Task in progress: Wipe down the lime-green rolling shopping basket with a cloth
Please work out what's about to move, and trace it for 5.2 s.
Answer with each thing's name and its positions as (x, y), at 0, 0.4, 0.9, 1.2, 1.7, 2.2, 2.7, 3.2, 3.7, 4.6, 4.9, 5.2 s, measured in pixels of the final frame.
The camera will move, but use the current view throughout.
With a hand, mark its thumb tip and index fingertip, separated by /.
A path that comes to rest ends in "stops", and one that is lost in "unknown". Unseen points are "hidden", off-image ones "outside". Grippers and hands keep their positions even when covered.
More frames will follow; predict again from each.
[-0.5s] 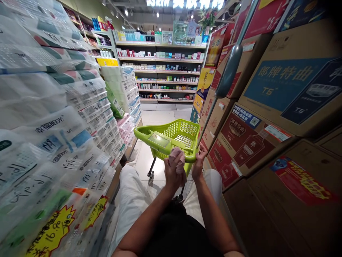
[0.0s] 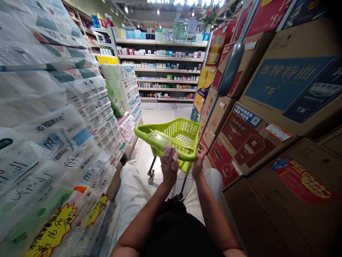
pink cloth: (171, 155) (172, 158) (154, 153) (135, 136) (146, 136) (146, 136) (154, 138) (160, 137) (169, 136) (165, 135) (162, 136) (166, 134)
left hand: (176, 161)/(174, 151) (173, 160)/(171, 150) (145, 149)/(144, 144) (139, 138)/(134, 133) (143, 136)/(141, 132) (152, 143)/(146, 131) (157, 141)/(152, 133) (163, 141)/(162, 134) (170, 141)/(172, 134) (175, 141)/(175, 136) (167, 135)/(167, 131) (170, 136)/(173, 132)

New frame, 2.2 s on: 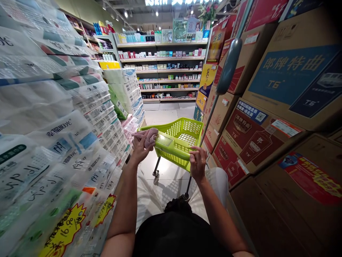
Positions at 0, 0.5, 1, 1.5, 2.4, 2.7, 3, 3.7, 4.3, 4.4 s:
lime-green shopping cart: (176, 139) (177, 140) (179, 139) (180, 139) (181, 139) (180, 138) (181, 137) (182, 133) (181, 131) (178, 131)
pink cloth: (148, 137) (156, 139) (162, 138) (171, 136) (167, 136) (164, 137) (168, 134) (177, 128) (176, 125) (169, 125)
left hand: (155, 144)/(148, 133) (159, 142)/(154, 135) (166, 142)/(164, 135) (172, 141)/(174, 135) (177, 141)/(177, 136) (169, 136)/(169, 132) (172, 136)/(175, 133) (180, 128)/(180, 127) (180, 124)/(181, 126) (174, 121)/(175, 123)
right hand: (192, 156)/(189, 156) (196, 154)/(194, 156) (204, 149)/(200, 152) (203, 149)/(199, 152) (204, 150)/(200, 152) (208, 148)/(203, 151) (208, 145)/(205, 148) (198, 133)/(194, 136) (198, 129)/(195, 132) (198, 129)/(195, 132)

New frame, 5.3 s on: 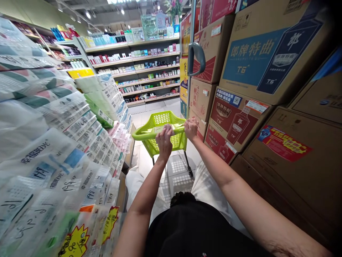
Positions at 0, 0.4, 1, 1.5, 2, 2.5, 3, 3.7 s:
pink cloth: (166, 132) (161, 134) (140, 134) (151, 136) (147, 143) (153, 135) (157, 135) (153, 146)
left hand: (167, 137)/(171, 131) (163, 140)/(159, 133) (143, 140)/(144, 132) (150, 136)/(154, 134) (156, 131)/(155, 134) (161, 134)/(162, 134) (165, 137)/(164, 135) (149, 140)/(150, 141)
right hand: (186, 123)/(184, 128) (186, 123)/(184, 129) (189, 123)/(185, 129) (175, 124)/(173, 125) (177, 123)/(175, 123) (180, 123)/(177, 122) (181, 123)/(178, 123) (185, 122)/(181, 123)

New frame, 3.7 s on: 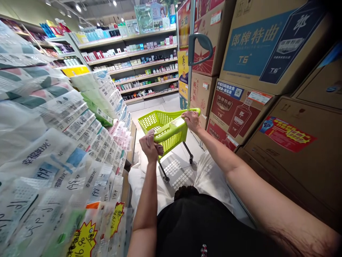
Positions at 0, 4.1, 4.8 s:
pink cloth: (154, 142) (172, 147) (159, 146)
left hand: (150, 136)/(152, 137) (176, 152)/(172, 143) (164, 150)/(161, 142)
right hand: (186, 117)/(182, 118) (193, 118)/(188, 119) (178, 137)/(172, 139)

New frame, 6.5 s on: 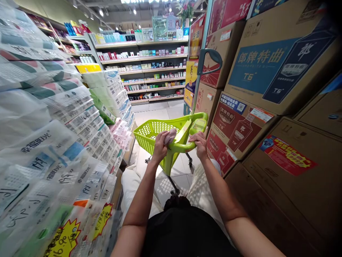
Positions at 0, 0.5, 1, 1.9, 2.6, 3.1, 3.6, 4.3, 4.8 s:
lime-green shopping cart: (168, 138) (166, 136) (168, 130) (167, 139) (163, 137) (164, 136) (165, 132) (162, 129) (159, 133)
pink cloth: (169, 137) (179, 137) (181, 122) (174, 139) (185, 127) (191, 132) (190, 132) (170, 132) (168, 142)
left hand: (168, 141)/(170, 133) (180, 136)/(183, 135) (185, 122)/(187, 119) (174, 140)/(181, 138) (185, 124)/(188, 118) (192, 133)/(195, 128) (191, 131)/(192, 130) (172, 130)/(177, 129) (172, 150)/(169, 141)
right hand: (195, 141)/(191, 144) (196, 141)/(192, 144) (198, 139)/(194, 142) (198, 137)/(194, 143) (202, 141)/(196, 144) (209, 139)/(204, 144) (203, 135)/(198, 139) (196, 129)/(191, 131) (196, 127)/(190, 132)

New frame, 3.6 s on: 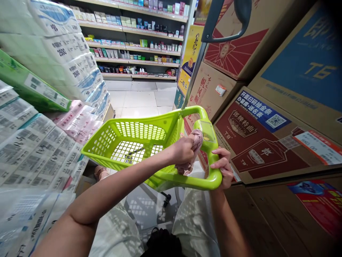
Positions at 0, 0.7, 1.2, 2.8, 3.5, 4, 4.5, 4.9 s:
lime-green shopping cart: (152, 148) (149, 145) (142, 155) (148, 169) (147, 175) (149, 172) (149, 173) (147, 171)
pink cloth: (192, 148) (160, 145) (157, 164) (150, 171) (148, 178) (147, 183) (146, 172) (145, 166)
left hand: (195, 149)/(196, 146) (165, 142)/(172, 140) (162, 179)/(159, 161) (159, 177)/(145, 166) unknown
right hand: (220, 167)/(210, 172) (208, 152)/(198, 154) (209, 151)/(197, 155) (192, 163)/(185, 166) (192, 174)/(183, 177) (197, 171)/(187, 173) (200, 172)/(193, 176) (191, 169)/(188, 174)

